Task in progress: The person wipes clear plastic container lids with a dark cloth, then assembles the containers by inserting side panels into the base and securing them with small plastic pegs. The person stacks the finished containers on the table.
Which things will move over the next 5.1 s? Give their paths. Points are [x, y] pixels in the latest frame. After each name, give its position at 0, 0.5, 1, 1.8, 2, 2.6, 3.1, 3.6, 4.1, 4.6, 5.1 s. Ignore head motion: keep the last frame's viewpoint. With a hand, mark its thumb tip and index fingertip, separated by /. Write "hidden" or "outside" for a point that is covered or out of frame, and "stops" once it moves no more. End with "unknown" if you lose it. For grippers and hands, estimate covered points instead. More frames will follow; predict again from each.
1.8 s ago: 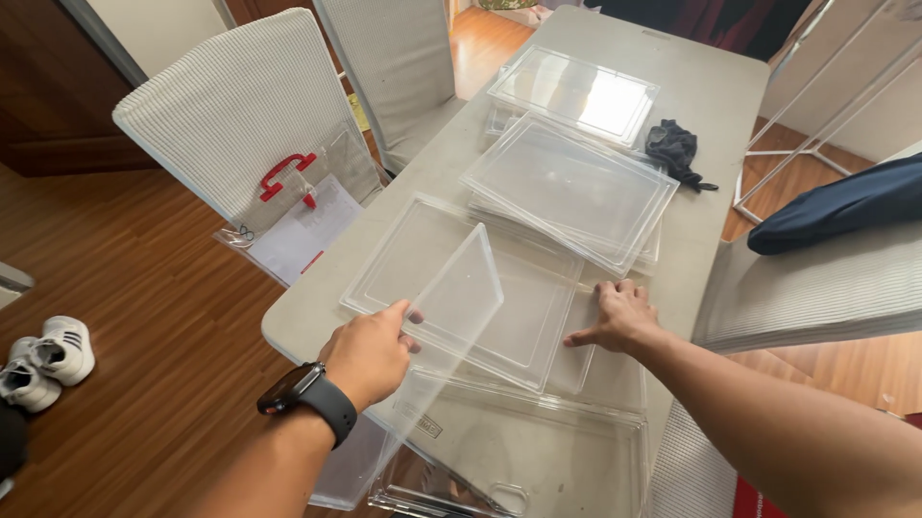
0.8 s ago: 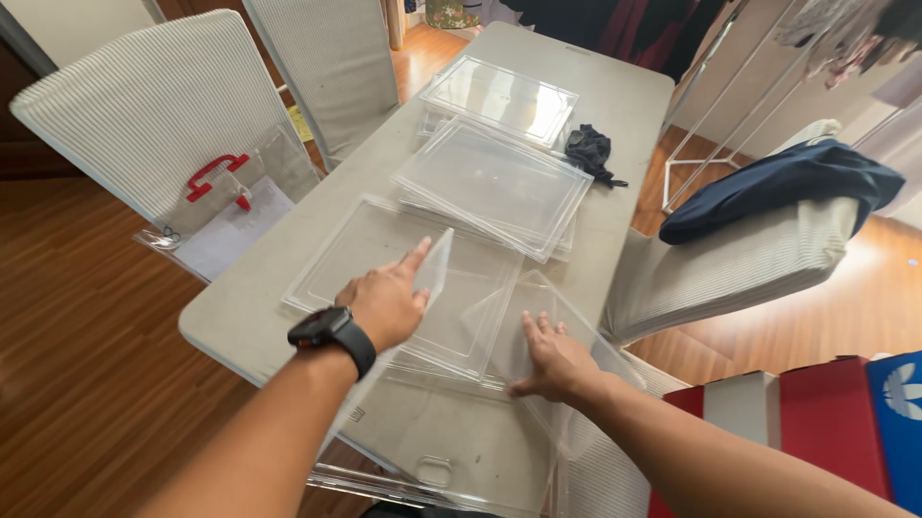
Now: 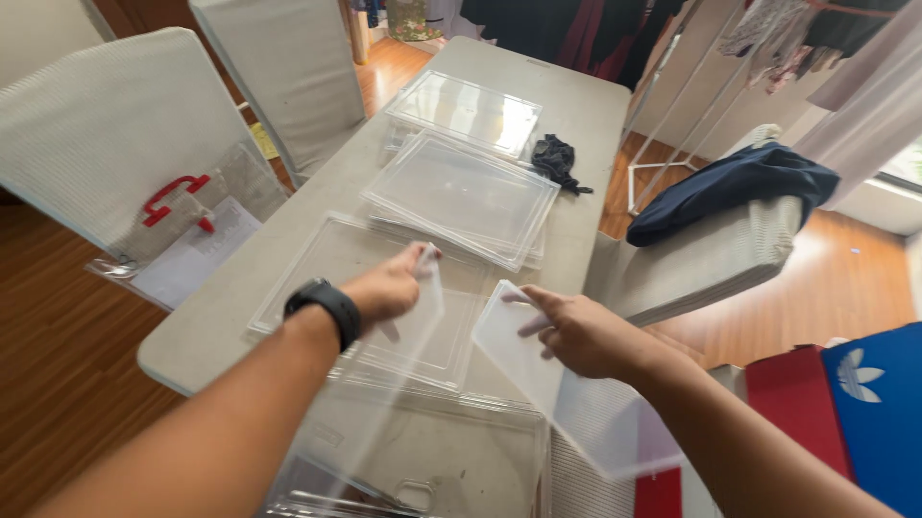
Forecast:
long frosted plastic panel: [367, 391] [382, 415] [383, 426] [388, 432] [388, 457] [390, 493] [374, 506] [320, 465] [308, 409] [336, 364] [348, 347]
short frosted side panel: [576, 386] [542, 389] [541, 388] [533, 391] [535, 418] [508, 475] [511, 467] [523, 394] [430, 264] [389, 241] [402, 240]
short frosted side panel: [478, 345] [478, 345] [478, 345] [478, 345] [478, 345] [478, 345] [478, 345] [478, 345] [478, 345] [497, 337] [539, 346]
left hand: [410, 296]/[441, 256] [405, 347]/[440, 297] [416, 346]/[448, 299] [443, 362]/[451, 303] [433, 329]/[457, 346] [435, 380]/[446, 401] [430, 349]/[448, 374] [376, 336]/[423, 310] [284, 201]/[314, 235] [317, 216]/[282, 220] [379, 424]/[321, 350]
right hand: [553, 332]/[521, 277] [516, 347]/[475, 297] [513, 343]/[476, 299] [469, 331]/[463, 326] [473, 358]/[460, 338] [464, 393]/[455, 402] [437, 370]/[422, 397] [437, 308]/[434, 332] [518, 328]/[536, 289] [578, 368]/[603, 353] [531, 347]/[552, 284]

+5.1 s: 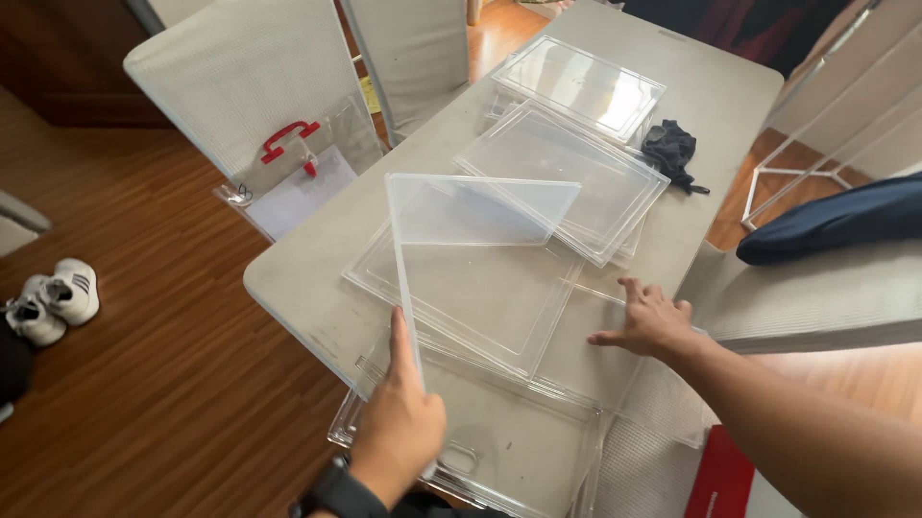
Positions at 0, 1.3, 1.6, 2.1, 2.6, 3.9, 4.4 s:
long frosted plastic panel: [408, 309] [376, 294] [373, 295] [373, 293] [394, 289] [400, 281] [409, 304]
short frosted side panel: [634, 360] outside outside hidden outside outside [521, 517]
left hand: [427, 391]/[381, 307] [393, 365]/[374, 300] [395, 359]/[376, 302] [394, 359]/[377, 301] [398, 335]/[392, 303] [384, 325]/[392, 328] [366, 376]/[392, 381]
right hand: [588, 343]/[623, 281] [523, 408]/[466, 395] [518, 406]/[459, 397] [521, 407]/[462, 401] [509, 401]/[462, 388] [432, 426]/[416, 408] [444, 486]/[425, 460]

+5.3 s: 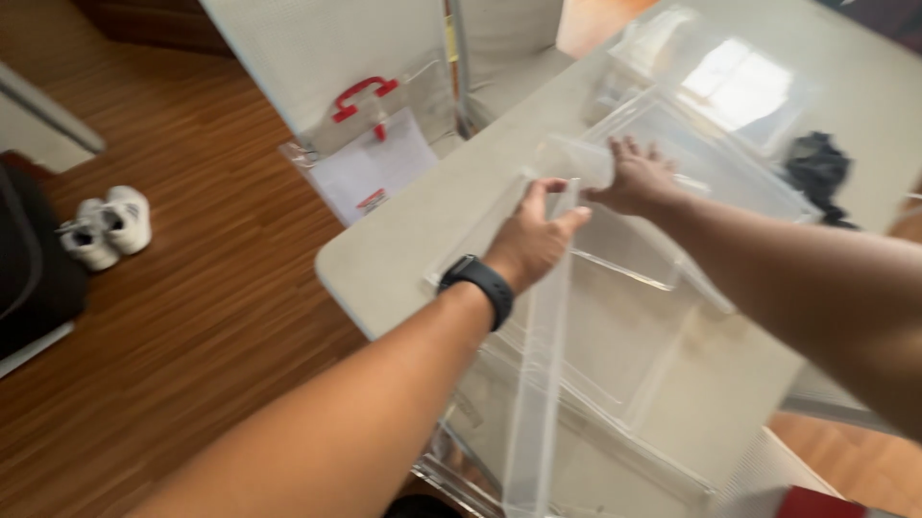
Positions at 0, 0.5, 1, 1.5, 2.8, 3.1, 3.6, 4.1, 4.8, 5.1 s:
long frosted plastic panel: [545, 345] [518, 350] [502, 350] [500, 357] [499, 369] [486, 365] [457, 339] [420, 348] [275, 379] [338, 370]
short frosted side panel: [619, 209] [681, 238] [674, 248] [654, 248] [661, 280] [686, 292] [700, 308] [622, 296] [365, 287] [432, 300]
short frosted side panel: outside outside outside outside outside outside outside outside [471, 487] [527, 459]
clear framed door panel with handle: [569, 453] [569, 453] [569, 453] [569, 453] [569, 453] [569, 453] [578, 506] outside [651, 421] [741, 364]
left hand: [580, 210]/[557, 182] [571, 210]/[554, 183] [572, 222]/[565, 191] [569, 230]/[569, 204] [586, 245]/[542, 195] [548, 394]/[511, 312] [526, 382]/[530, 318] [484, 412]/[461, 333] [294, 472]/[253, 392] [379, 462]/[354, 393]
right hand: [584, 200]/[614, 133] [684, 211]/[665, 188] [656, 223]/[624, 217] [642, 227]/[607, 223] [714, 308]/[738, 306] [695, 484]/[692, 500] outside outside [776, 492]/[760, 464] [826, 428]/[814, 395]

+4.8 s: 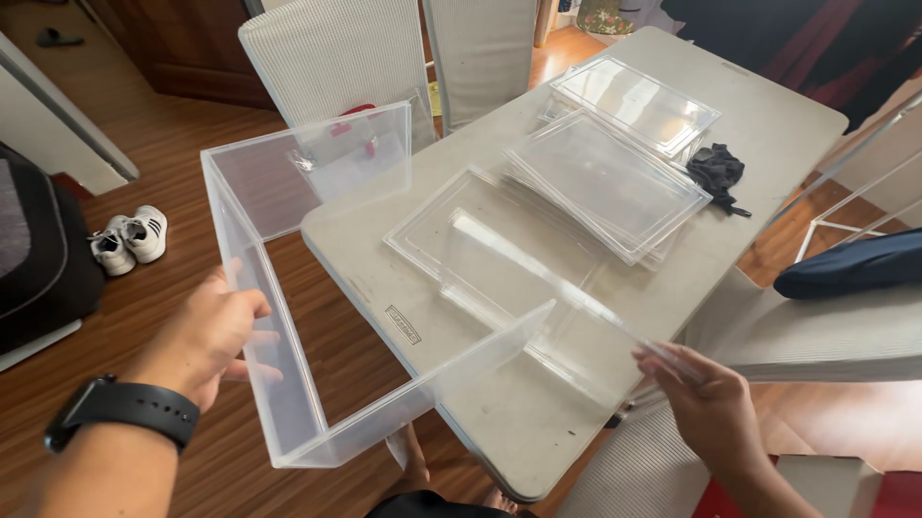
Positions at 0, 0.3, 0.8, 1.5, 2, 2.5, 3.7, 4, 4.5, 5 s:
long frosted plastic panel: [262, 314] [316, 313] [394, 339] [400, 368] [400, 368] [400, 368] [400, 368] [400, 368] [395, 355] [390, 349]
short frosted side panel: [317, 168] [362, 180] [409, 203] [386, 187] [405, 211] [415, 224] [414, 225] [417, 229] [415, 232] [420, 238]
short frosted side panel: [418, 391] [470, 378] [573, 389] [602, 393] stops
clear framed door panel with handle: [555, 317] [617, 265] [656, 288] [691, 143] [652, 71] [563, 182] [550, 229] [555, 234] [554, 227] [556, 237]
left hand: [263, 299]/[240, 263] [326, 304]/[314, 274] [433, 328]/[366, 292] [572, 178]/[588, 88] [590, 78]/[591, 73] [463, 176]/[469, 163] [463, 173]/[471, 183] [469, 172]/[473, 185] [471, 166]/[472, 178] [476, 171]/[478, 180]
right hand: [653, 366]/[645, 350] [686, 310]/[682, 291] [753, 324]/[734, 320] [765, 140]/[800, 120] [682, 57]/[686, 44] [551, 154]/[536, 149] [518, 192]/[506, 182] [490, 188]/[485, 155] [488, 175]/[476, 156] [488, 186]/[476, 176]

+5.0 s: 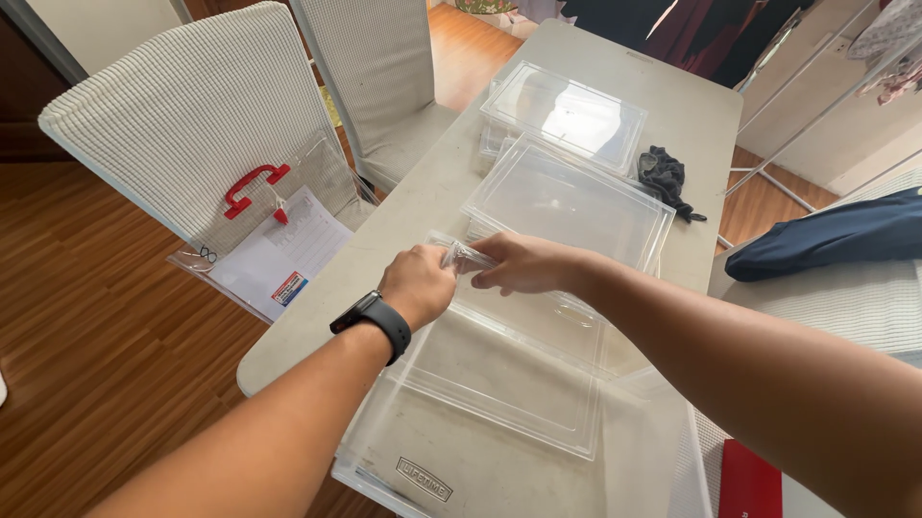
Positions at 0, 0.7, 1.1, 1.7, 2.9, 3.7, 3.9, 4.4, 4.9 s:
long frosted plastic panel: [392, 496] [418, 509] [430, 513] [434, 499] outside outside outside outside outside
short frosted side panel: [401, 357] [420, 374] [428, 380] [440, 376] [413, 450] [413, 450] [413, 450] [413, 450] [417, 443]
short frosted side panel: [648, 453] [666, 454] [658, 441] [637, 434] [568, 477] [691, 484] [693, 491] [684, 473] [675, 464]
clear framed door panel with handle: [555, 309] [568, 309] [565, 310] [582, 326] [570, 328] [545, 315] [541, 313] stops
left hand: [457, 262]/[455, 265] [439, 296]/[449, 315] [436, 286]/[445, 296] [445, 286]/[457, 293] [648, 351]/[667, 333] [668, 349]/[694, 348] [664, 348]/[689, 345] [667, 347]/[688, 340] [665, 341]/[681, 329]
right hand: [476, 279]/[452, 262] [482, 229]/[462, 260] [466, 268]/[443, 270] [461, 267]/[450, 267] outside/[562, 408] [753, 432]/[736, 394] [752, 438]/[735, 402] [743, 423]/[728, 389] [728, 403]/[714, 373]

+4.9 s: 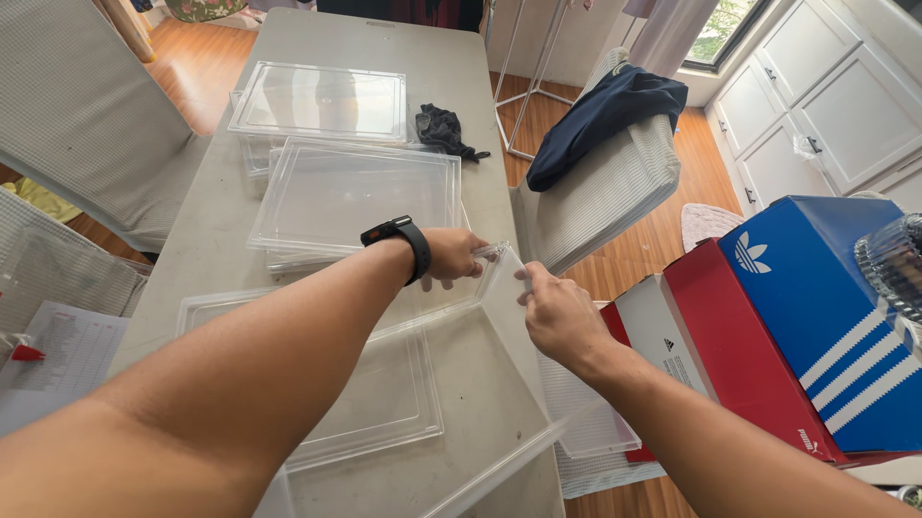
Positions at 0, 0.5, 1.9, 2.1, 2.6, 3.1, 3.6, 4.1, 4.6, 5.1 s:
long frosted plastic panel: [483, 482] [493, 476] outside outside outside outside outside outside outside outside
short frosted side panel: [278, 496] [274, 487] outside outside stops
short frosted side panel: [555, 357] [553, 352] [552, 351] [556, 352] [548, 351] [548, 353] [543, 350] [544, 353] [530, 338] [542, 335]
clear framed door panel with handle: [367, 302] [373, 299] [399, 340] [398, 336] [388, 336] [388, 336] [383, 333] [386, 336] [382, 333] [406, 331]
left hand: [480, 269]/[495, 251] [477, 271]/[488, 245] [605, 503]/[603, 504] outside/[607, 513] outside outside outside [593, 506]/[589, 503] [634, 469]/[609, 458] [634, 447]/[578, 389]
right hand: [536, 295]/[523, 275] [534, 292]/[519, 272] [577, 384]/[550, 354] [576, 381]/[548, 333] [577, 371]/[554, 331] [578, 374]/[557, 334] [571, 372]/[553, 329] [566, 387]/[547, 337] [562, 379]/[541, 347] [565, 368]/[542, 387]

